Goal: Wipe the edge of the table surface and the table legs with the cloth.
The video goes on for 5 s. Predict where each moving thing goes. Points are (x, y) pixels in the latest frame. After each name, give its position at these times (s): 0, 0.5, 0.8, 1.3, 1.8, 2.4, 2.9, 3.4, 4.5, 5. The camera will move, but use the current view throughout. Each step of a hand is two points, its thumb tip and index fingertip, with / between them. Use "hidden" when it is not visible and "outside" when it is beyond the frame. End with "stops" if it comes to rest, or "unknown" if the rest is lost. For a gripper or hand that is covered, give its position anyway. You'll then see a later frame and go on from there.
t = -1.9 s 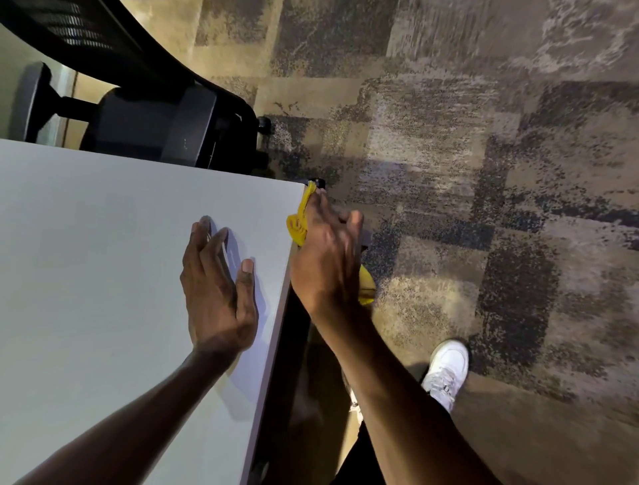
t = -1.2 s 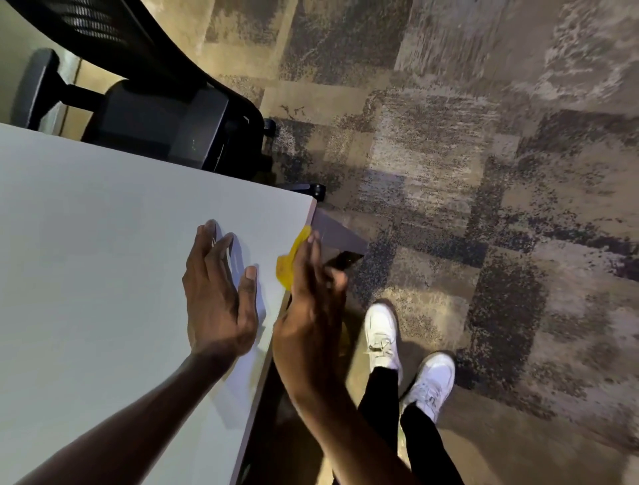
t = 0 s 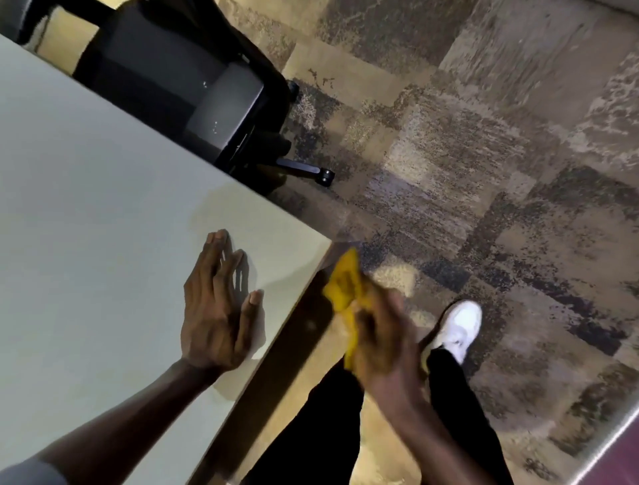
yellow cloth: (345, 292) (367, 236) (336, 252) (342, 260) (339, 255) (324, 239) (348, 259) (265, 195) (227, 173) (311, 223)
left hand: (253, 287)/(233, 246) (277, 242)/(226, 238) (269, 241)/(226, 247) (269, 240)/(223, 247) (271, 240)/(223, 246) (271, 242)/(222, 247) (272, 239)/(223, 247) (273, 238)/(223, 247) (273, 241)/(221, 245) (274, 237)/(218, 244)
right hand: (359, 295)/(348, 267) (379, 238)/(362, 210) (373, 261)/(331, 227) (380, 270)/(337, 231) (379, 262)/(326, 222) (354, 233)/(307, 212) (397, 260)/(336, 235) (284, 195)/(246, 176) (250, 169)/(206, 153) (339, 221)/(284, 200)

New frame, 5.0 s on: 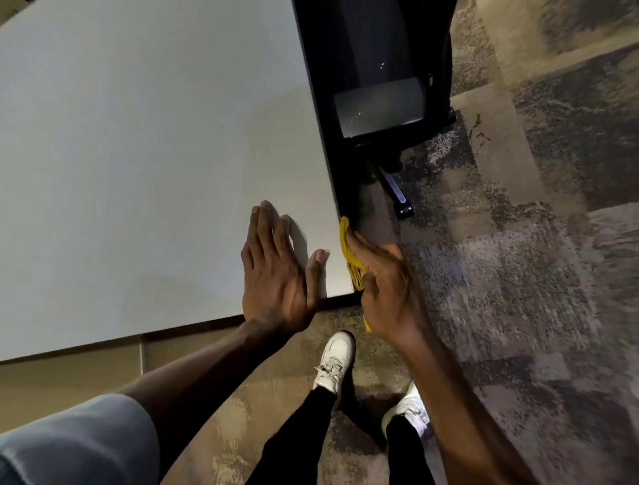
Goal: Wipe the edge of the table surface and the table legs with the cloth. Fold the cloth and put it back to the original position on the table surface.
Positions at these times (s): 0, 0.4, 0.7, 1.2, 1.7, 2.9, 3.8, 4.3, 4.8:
yellow cloth: (353, 260) (346, 316) (334, 311) (260, 318) (191, 330) outside outside outside outside
left hand: (317, 246)/(275, 210) (316, 244)/(276, 211) (292, 262)/(276, 217) (186, 270)/(185, 240) (179, 268)/(185, 246) (65, 318)/(69, 331) outside outside outside
right hand: (375, 279)/(351, 225) (355, 329)/(366, 275) (333, 322)/(370, 287) (253, 343)/(288, 311) (184, 364)/(215, 324) outside outside outside outside

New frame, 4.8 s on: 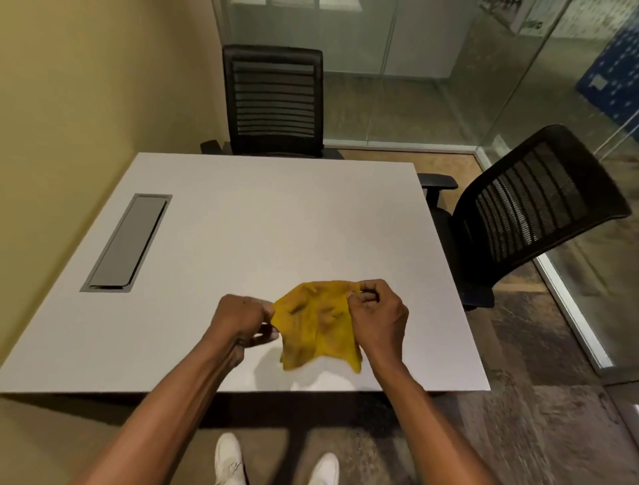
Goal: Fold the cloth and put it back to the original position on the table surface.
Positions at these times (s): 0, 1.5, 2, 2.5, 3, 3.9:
yellow cloth: (318, 321) (192, 271) (207, 261) (191, 253) (173, 241) (180, 250)
left hand: (268, 326)/(277, 322) (163, 250)/(167, 250) (168, 253)/(168, 255) (163, 255)/(154, 247) (153, 249)/(143, 238) (171, 277)/(165, 241)
right hand: (355, 296)/(358, 291) (211, 279)/(221, 277) (239, 259)/(243, 235) (218, 243)/(221, 231) (193, 239)/(197, 219) (182, 268)/(200, 245)

